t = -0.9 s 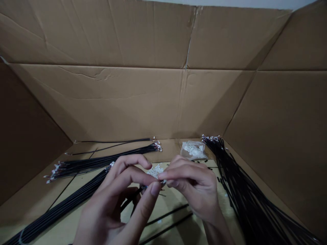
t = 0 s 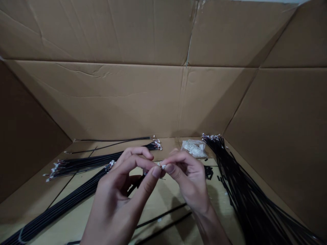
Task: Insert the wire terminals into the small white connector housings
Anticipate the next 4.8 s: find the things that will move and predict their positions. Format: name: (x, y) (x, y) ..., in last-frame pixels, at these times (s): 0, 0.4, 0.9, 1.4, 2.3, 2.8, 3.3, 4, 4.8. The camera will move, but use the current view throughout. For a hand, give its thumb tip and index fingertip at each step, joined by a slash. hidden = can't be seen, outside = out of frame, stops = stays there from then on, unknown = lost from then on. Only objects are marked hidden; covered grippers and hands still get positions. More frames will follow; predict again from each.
black cable with colored wires: (136, 185) (135, 188) (137, 190) (136, 187) (138, 192) (138, 194) (133, 196) (142, 191) (148, 180)
small white connector housing: (163, 167) (165, 166) (165, 169) (162, 167) (165, 176) (165, 177) (164, 172) (169, 169) (167, 173)
left hand: (160, 166)/(157, 180) (160, 167)/(159, 180) (162, 168)/(161, 181) (160, 166)/(159, 181) (162, 174)/(158, 187) (163, 176)/(161, 186) (157, 181)/(163, 182) (157, 181)/(165, 179) (161, 176)/(163, 183)
right hand: (162, 164)/(162, 167) (165, 164)/(164, 168) (165, 167)/(164, 169) (161, 167)/(162, 170) (168, 174)/(166, 174) (165, 174)/(162, 177) (164, 167)/(166, 172) (169, 164)/(169, 172) (166, 167)/(167, 180)

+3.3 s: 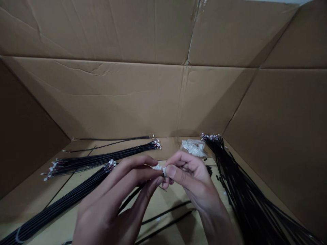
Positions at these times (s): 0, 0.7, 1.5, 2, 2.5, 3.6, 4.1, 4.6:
black cable with colored wires: (133, 195) (142, 190) (148, 179) (162, 181) (145, 202) (150, 195) (154, 198) (170, 179)
small white connector housing: (165, 171) (170, 168) (167, 172) (169, 173) (169, 173) (174, 170) (175, 175) (174, 172)
left hand: (158, 180)/(163, 181) (157, 180)/(166, 178) (161, 175)/(164, 182) (159, 180)/(158, 186) (161, 182)/(164, 180) (167, 177)/(168, 174) (168, 178)/(171, 181) (161, 183)/(170, 180)
right hand: (164, 166)/(166, 171) (170, 163)/(170, 171) (167, 166)/(168, 179) (166, 165)/(169, 180) (163, 169)/(169, 181) (169, 164)/(176, 179) (171, 169)/(175, 182) (170, 167)/(175, 180)

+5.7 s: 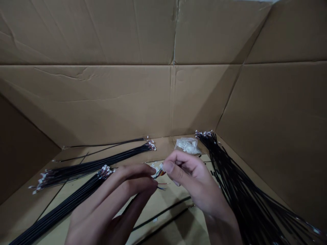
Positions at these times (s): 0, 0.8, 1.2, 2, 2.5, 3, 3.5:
black cable with colored wires: (155, 176) (152, 178) (152, 170) (128, 195) (150, 170) (148, 169) (147, 170)
small white connector housing: (162, 166) (162, 167) (159, 160) (163, 165) (155, 163) (152, 164) (152, 163)
left hand: (146, 189)/(153, 187) (151, 183)/(153, 192) (146, 169)/(150, 175) (144, 174)/(147, 169) (144, 171)/(144, 180) (144, 168)/(143, 179) (144, 167)/(145, 178)
right hand: (159, 160)/(165, 176) (153, 179)/(155, 183) (157, 179)/(157, 181) (157, 166)/(159, 169) (148, 168)/(156, 164) (149, 163)/(154, 165) (149, 163)/(154, 166)

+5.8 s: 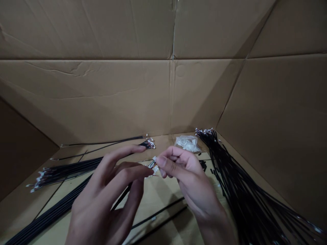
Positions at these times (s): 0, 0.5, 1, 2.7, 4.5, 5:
black cable with colored wires: (123, 195) (149, 174) (129, 195) (148, 181) hidden hidden
small white connector housing: (155, 159) (159, 157) (161, 170) (159, 178) stops
left hand: (141, 178)/(152, 177) (143, 176)/(151, 182) (158, 180)/(159, 192) (133, 189)/(149, 187) unknown
right hand: (153, 157)/(158, 165) (157, 154)/(160, 159) (160, 167)/(160, 166) (157, 173)/(153, 162) (156, 176)/(156, 160) (155, 177)/(155, 161)

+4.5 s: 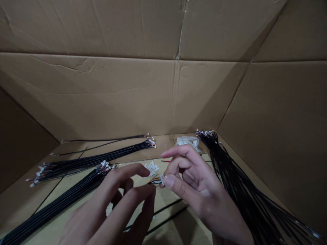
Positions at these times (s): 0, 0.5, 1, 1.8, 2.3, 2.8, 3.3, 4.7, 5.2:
black cable with colored wires: hidden hidden (154, 180) (150, 172) (150, 173) (150, 174) (150, 175) (145, 179) (145, 177)
small white connector housing: (162, 180) (162, 180) (163, 180) (158, 171) (158, 174) (158, 175) (158, 176) (155, 181) (152, 172)
right hand: (160, 175)/(160, 160) (159, 176)/(159, 160) (159, 177)/(162, 158) (153, 178)/(157, 165) (156, 178)/(157, 171) (154, 183)/(156, 170) (152, 183)/(157, 172) (152, 173)/(148, 172) (150, 182)/(153, 185)

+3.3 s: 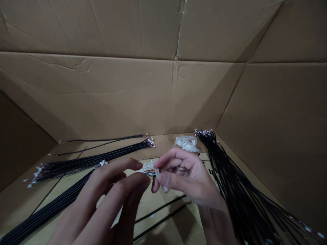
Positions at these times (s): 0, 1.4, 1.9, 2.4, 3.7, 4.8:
small white connector housing: (157, 174) (154, 178) (151, 170) (157, 168) (158, 179) (163, 191)
left hand: (127, 190)/(142, 178) (132, 188)/(143, 186) unknown
right hand: (152, 180)/(156, 169) (151, 171)/(148, 170) (150, 179)/(152, 182) (154, 182)/(157, 185) (156, 176)/(163, 196) (158, 189)/(169, 206)

